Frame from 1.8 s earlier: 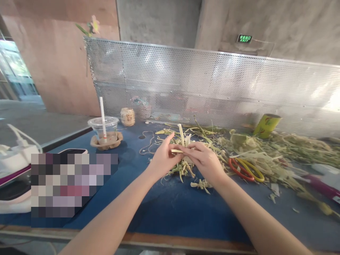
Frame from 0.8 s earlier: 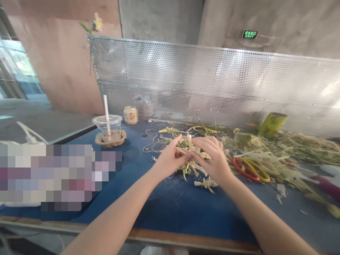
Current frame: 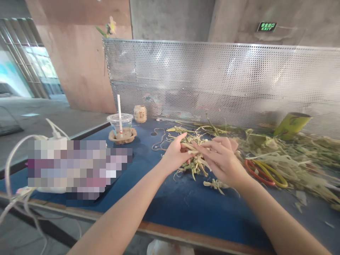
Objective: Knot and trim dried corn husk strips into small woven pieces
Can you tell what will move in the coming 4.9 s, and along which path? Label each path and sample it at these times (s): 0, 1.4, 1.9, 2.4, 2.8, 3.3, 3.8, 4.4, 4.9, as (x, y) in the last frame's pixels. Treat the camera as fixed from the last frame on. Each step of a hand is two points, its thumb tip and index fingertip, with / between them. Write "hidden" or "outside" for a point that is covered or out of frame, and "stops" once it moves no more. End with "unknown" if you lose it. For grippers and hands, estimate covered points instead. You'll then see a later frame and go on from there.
pale corn husk strip: (192, 147) (194, 151) (195, 151) (198, 153) (197, 151) (201, 150) (205, 149) (209, 143) (215, 142)
left hand: (199, 153)/(188, 132) (199, 152)/(184, 129) (198, 151)/(184, 129) (199, 150)/(186, 130) (198, 145)/(186, 131) (200, 145)/(176, 124) (199, 148)/(174, 123) (198, 151)/(174, 123) (196, 154)/(175, 128)
right hand: (205, 155)/(192, 146) (202, 157)/(205, 163) (202, 157)/(205, 162) (199, 155)/(201, 159) (198, 152)/(205, 138) (195, 155)/(193, 152) (199, 152)/(198, 148) (204, 146)/(203, 146) (209, 143)/(211, 146)

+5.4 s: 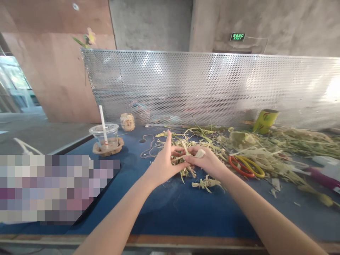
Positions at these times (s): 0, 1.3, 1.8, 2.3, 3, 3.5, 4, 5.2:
left hand: (188, 160)/(168, 129) (186, 153)/(158, 124) (185, 152)/(158, 127) (177, 145)/(151, 130) (187, 155)/(164, 135) (189, 159)/(166, 136) (188, 157)/(164, 134) (188, 155)/(172, 136)
right hand: (185, 156)/(184, 156) (182, 162)/(180, 156) (182, 160)/(184, 160) (186, 153)/(183, 154) (186, 153)/(184, 153) (186, 152)/(193, 156) (184, 160)/(186, 155) (190, 156)/(185, 153)

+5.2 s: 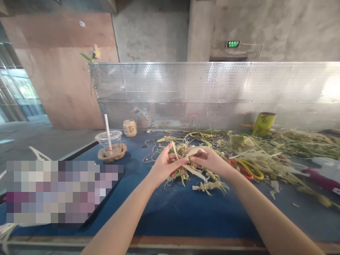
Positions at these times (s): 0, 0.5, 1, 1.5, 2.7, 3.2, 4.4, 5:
left hand: (187, 158)/(172, 141) (189, 161)/(174, 141) (181, 151)/(160, 136) (183, 154)/(161, 136) (185, 158)/(164, 135) (186, 166)/(176, 142) (187, 161)/(158, 139) (188, 161)/(165, 138)
right hand: (190, 159)/(185, 156) (189, 157)/(186, 161) (190, 152)/(189, 154) (181, 164)/(178, 162) (183, 160)/(186, 160) (184, 156)/(188, 159) (187, 156)/(188, 160) (187, 155)/(190, 161)

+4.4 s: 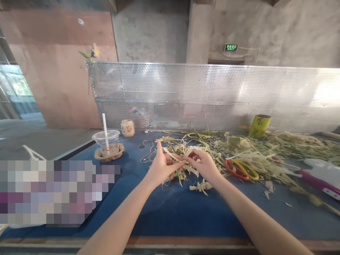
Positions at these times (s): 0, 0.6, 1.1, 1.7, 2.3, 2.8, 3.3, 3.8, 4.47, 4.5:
left hand: (184, 161)/(156, 139) (186, 161)/(164, 139) (185, 163)/(161, 139) (181, 158)/(163, 139) (183, 158)/(162, 136) (181, 155)/(163, 136) (184, 161)/(167, 144) (183, 160)/(161, 139) (187, 170)/(171, 151) (187, 170)/(171, 151)
right hand: (185, 156)/(186, 160) (184, 155)/(188, 161) (181, 167)/(186, 176) (187, 165)/(192, 175) (182, 164)/(185, 171) (180, 162)/(180, 162) (188, 161)/(186, 158) (183, 159)/(188, 152) (179, 164)/(182, 165) (180, 163)/(182, 165)

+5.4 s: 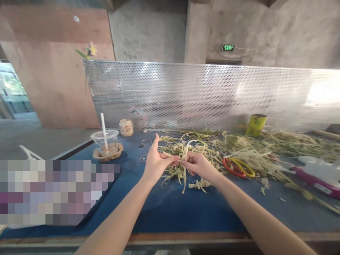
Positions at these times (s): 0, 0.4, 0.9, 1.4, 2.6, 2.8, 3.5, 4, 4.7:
pale corn husk strip: (184, 159) (183, 158) (183, 159) (181, 159) (175, 155) (176, 155) (178, 155) (174, 154) (180, 159)
left hand: (180, 157)/(156, 135) (184, 157)/(157, 139) (189, 162)/(167, 142) (188, 162)/(168, 141) (180, 156)/(160, 140) (181, 157)/(161, 137) (183, 158)/(163, 135) (177, 157)/(165, 145) (184, 164)/(166, 147)
right hand: (180, 162)/(188, 165) (184, 154)/(183, 161) (184, 155)/(189, 161) (184, 156)/(184, 159) (185, 162)/(178, 164) (183, 159)/(181, 160) (185, 156)/(187, 155) (191, 154)/(184, 145) (186, 163)/(188, 165)

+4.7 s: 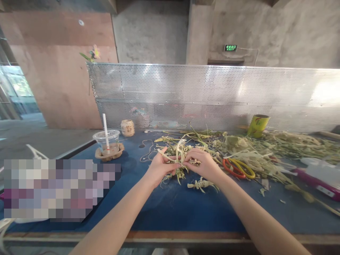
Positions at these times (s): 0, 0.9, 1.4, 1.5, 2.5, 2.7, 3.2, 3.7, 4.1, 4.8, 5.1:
left hand: (182, 164)/(165, 146) (185, 168)/(167, 143) (181, 158)/(166, 141) (181, 159)/(166, 142) (183, 160)/(163, 137) (183, 160)/(167, 138) (183, 159)/(167, 140) (182, 159)/(168, 144) (182, 160)/(172, 142) stops
right hand: (185, 163)/(186, 164) (185, 164)/(186, 167) (186, 155)/(191, 145) (185, 155)/(186, 153) (182, 161)/(182, 162) (183, 161)/(185, 162) (187, 157)/(182, 153) (185, 165)/(182, 166) (187, 166)/(185, 163) (185, 164)/(185, 147) (182, 166)/(182, 159)

